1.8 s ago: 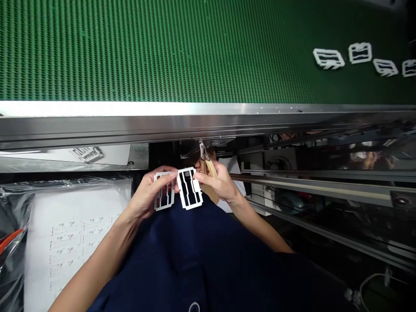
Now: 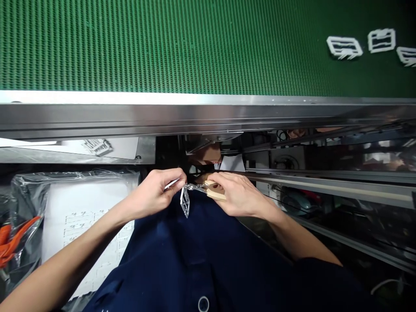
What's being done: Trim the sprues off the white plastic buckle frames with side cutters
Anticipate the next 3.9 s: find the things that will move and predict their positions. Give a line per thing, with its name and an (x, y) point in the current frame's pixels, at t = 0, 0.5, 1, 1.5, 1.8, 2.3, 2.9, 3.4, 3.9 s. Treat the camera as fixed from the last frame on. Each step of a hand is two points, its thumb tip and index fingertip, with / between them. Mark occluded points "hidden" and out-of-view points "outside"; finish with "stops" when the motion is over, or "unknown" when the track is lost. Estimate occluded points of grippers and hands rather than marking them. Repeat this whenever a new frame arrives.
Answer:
side cutters with tan handles: (208, 189) (210, 187) (212, 187) (213, 182) (223, 174) (219, 181) (220, 182) (223, 167) (206, 170)
white plastic buckle frame: (185, 201) (186, 203) (189, 205) (189, 202) (191, 197) (195, 199) (195, 201) (190, 185) (191, 174)
white plastic buckle frame: (172, 184) (173, 185) (179, 187) (178, 185) (177, 195) (181, 196) (181, 199) (176, 183) (175, 182)
left hand: (184, 183)/(183, 189) (180, 186)/(185, 190) (179, 190)/(185, 194) (193, 186)/(194, 185) (192, 188)/(198, 179) (203, 195)/(207, 188) (203, 196)/(208, 190) (189, 176)/(196, 167) (189, 158)/(194, 161)
right hand: (215, 195)/(210, 186) (220, 192)/(218, 185) (229, 190)/(220, 184) (229, 189)/(224, 188) (228, 180)/(225, 173) (230, 185)/(220, 175) (237, 182)/(231, 182) (223, 175)/(219, 168) (195, 189)/(198, 184)

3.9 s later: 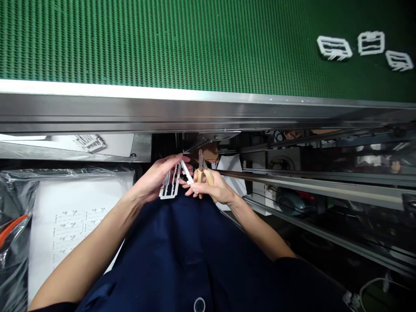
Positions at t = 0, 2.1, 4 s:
side cutters with tan handles: (203, 169) (123, 141) (123, 141)
white plastic buckle frame: (187, 172) (43, 193) hidden
white plastic buckle frame: (170, 181) (41, 197) hidden
left hand: (185, 156)/(190, 160) (25, 181)/(29, 172) (85, 234)/(87, 230)
right hand: (191, 188)/(194, 183) (67, 167)/(85, 168) (142, 159)/(148, 158)

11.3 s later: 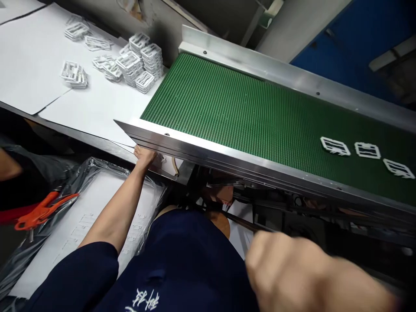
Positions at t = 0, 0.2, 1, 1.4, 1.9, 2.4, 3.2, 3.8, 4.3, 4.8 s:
side cutters with tan handles: (175, 165) (175, 165) (180, 164) (195, 188) (215, 190) (222, 190) (240, 192) (247, 210) (222, 227) (239, 242)
white plastic buckle frame: hidden hidden (135, 154) (170, 190) (187, 198) (200, 204) (213, 200) (219, 206) (213, 228) hidden
left hand: (157, 146)/(144, 140) (151, 144)/(146, 145) (146, 150)/(141, 149) (171, 178)/(166, 180) (184, 185)/(182, 186) (196, 189)/(197, 189) (207, 194)/(205, 190) (207, 208)/(204, 207) (220, 220)/(218, 224) unknown

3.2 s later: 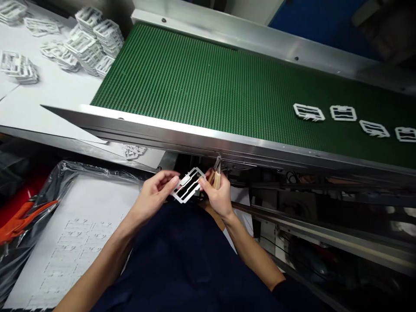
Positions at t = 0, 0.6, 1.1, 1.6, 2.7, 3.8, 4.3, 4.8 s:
side cutters with tan handles: (216, 173) (227, 192) (203, 212) (220, 224) (235, 209) (236, 208) (233, 208) (238, 204)
white plastic buckle frame: (188, 185) (198, 191) (192, 214) hidden (201, 210) (208, 207) (208, 207) (208, 204)
left hand: (180, 180)/(180, 177) (183, 195)/(181, 195) (196, 204)/(194, 209) unknown
right hand: (200, 179)/(205, 177) (209, 193)/(214, 193) (198, 216)/(200, 212) (223, 230)/(222, 220) (235, 213)/(234, 211) (236, 211)/(236, 206) stops

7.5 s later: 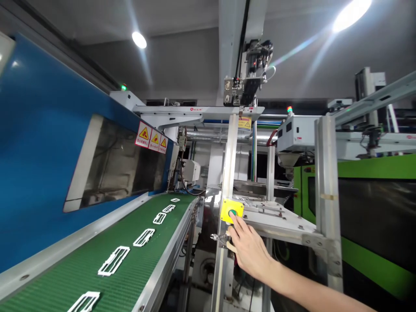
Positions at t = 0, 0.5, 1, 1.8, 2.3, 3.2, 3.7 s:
side cutters with tan handles: (224, 243) (228, 242) outside hidden hidden hidden hidden
right hand: (239, 248)/(230, 233) (241, 247)/(232, 235) outside unknown

